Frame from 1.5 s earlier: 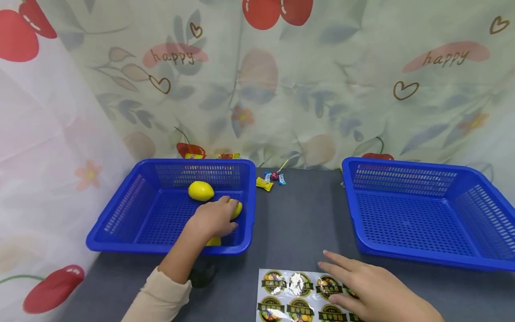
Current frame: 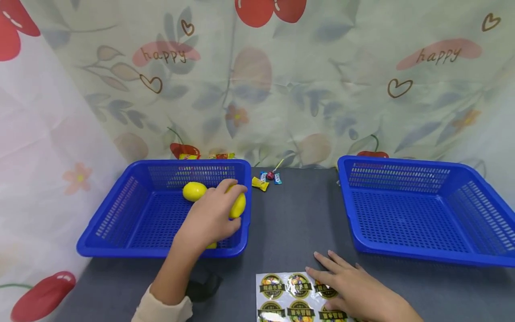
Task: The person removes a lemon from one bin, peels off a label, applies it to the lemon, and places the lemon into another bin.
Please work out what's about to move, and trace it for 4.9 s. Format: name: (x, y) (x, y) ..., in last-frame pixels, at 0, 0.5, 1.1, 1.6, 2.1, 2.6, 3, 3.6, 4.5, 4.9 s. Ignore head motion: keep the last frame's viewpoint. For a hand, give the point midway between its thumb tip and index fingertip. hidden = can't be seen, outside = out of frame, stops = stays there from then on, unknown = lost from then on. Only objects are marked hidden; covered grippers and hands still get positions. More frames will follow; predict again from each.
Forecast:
yellow lemon: (237, 204) (290, 244) (290, 237) stops
round black and gold sticker: (271, 286) (271, 286) (271, 286) (271, 286) (271, 286) (272, 285) (274, 285) (290, 252) (294, 228) (294, 230)
left hand: (246, 203) (296, 244) (295, 236) (297, 235) (280, 262) (270, 281) (270, 280) (286, 246) (289, 220) (288, 222)

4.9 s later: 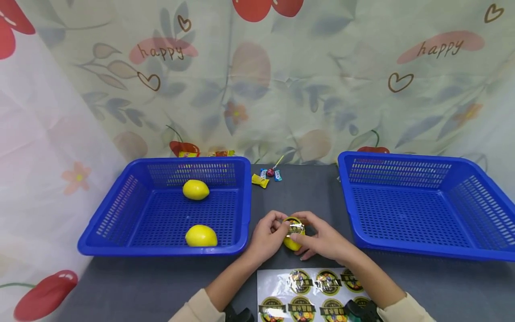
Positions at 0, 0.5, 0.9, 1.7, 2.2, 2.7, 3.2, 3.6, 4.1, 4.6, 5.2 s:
yellow lemon: (294, 235) (295, 237) (296, 237) (296, 238) (295, 238) (295, 238) (296, 242) (296, 241) (298, 240) (354, 158) (357, 183)
round black and gold sticker: (295, 227) (295, 228) (295, 229) (295, 230) (294, 229) (294, 230) (295, 235) (295, 234) (298, 237) (357, 153) (355, 177)
left hand: (288, 219) (290, 220) (289, 219) (291, 220) (289, 221) (288, 224) (288, 232) (291, 240) (291, 242) stops
right hand: (290, 223) (292, 219) (293, 220) (294, 221) (294, 221) (295, 223) (297, 227) (294, 235) (292, 238) (345, 160) (348, 183)

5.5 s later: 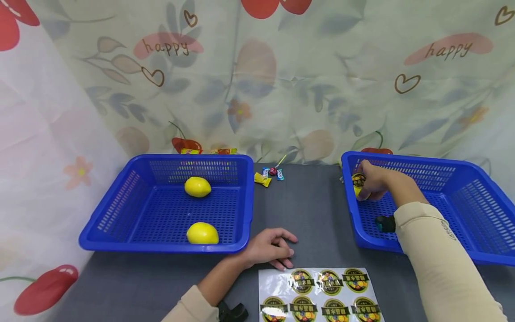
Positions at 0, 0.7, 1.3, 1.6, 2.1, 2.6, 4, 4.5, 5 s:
yellow lemon: (202, 234) (202, 234) (202, 234) (202, 234) (202, 234) (205, 233) (223, 221) (227, 227) (233, 202)
left hand: (294, 245) (294, 245) (295, 246) (303, 256) (231, 210) (215, 231) (230, 218) (236, 224) (242, 205)
right hand: (353, 186) (361, 188) (361, 238) (340, 225) (330, 283) (338, 289) stops

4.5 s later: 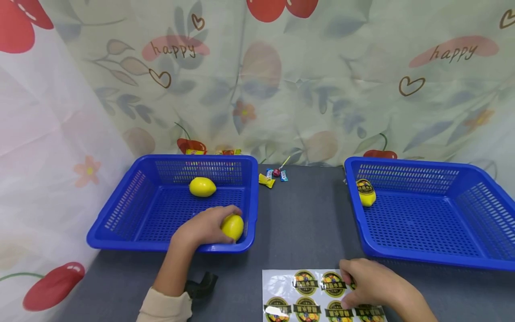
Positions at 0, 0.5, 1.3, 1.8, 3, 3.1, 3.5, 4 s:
yellow lemon: (232, 227) (238, 201) (306, 230) (296, 233) (293, 231) (297, 232) (297, 236) (295, 236)
left hand: (240, 224) (246, 205) (310, 224) (301, 228) (298, 227) (301, 228) stops

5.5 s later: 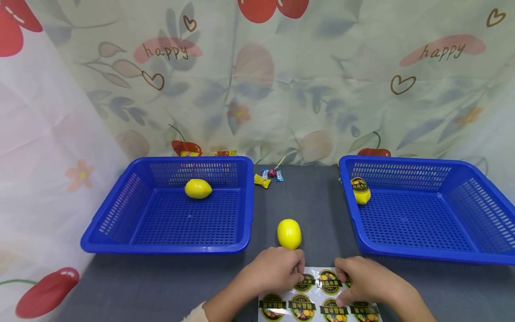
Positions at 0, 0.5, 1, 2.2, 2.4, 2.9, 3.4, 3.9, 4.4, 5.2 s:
round black and gold sticker: (304, 282) (307, 243) (293, 225) stops
left hand: (298, 270) (302, 231) (288, 211) (286, 212) (286, 213) stops
right hand: (337, 288) (337, 288) (338, 288) (294, 215) (291, 216) stops

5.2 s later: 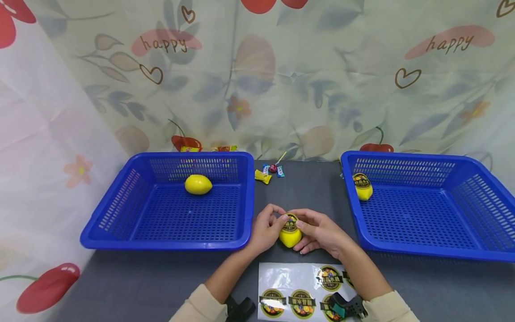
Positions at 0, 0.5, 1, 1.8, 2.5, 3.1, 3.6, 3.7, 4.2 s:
yellow lemon: (291, 233) (291, 232) (292, 232) (295, 233) (304, 230) (365, 170) (387, 179) (385, 187) (383, 188)
round black and gold sticker: (291, 223) (291, 222) (293, 223) (295, 225) (308, 224) (372, 163) (386, 172) (384, 180) (383, 183)
left hand: (285, 212) (283, 214) (286, 215) (286, 222) (290, 226) (292, 230) stops
right hand: (291, 216) (293, 215) (294, 215) (294, 215) (294, 221) (351, 166) (372, 176) (371, 182) (374, 185)

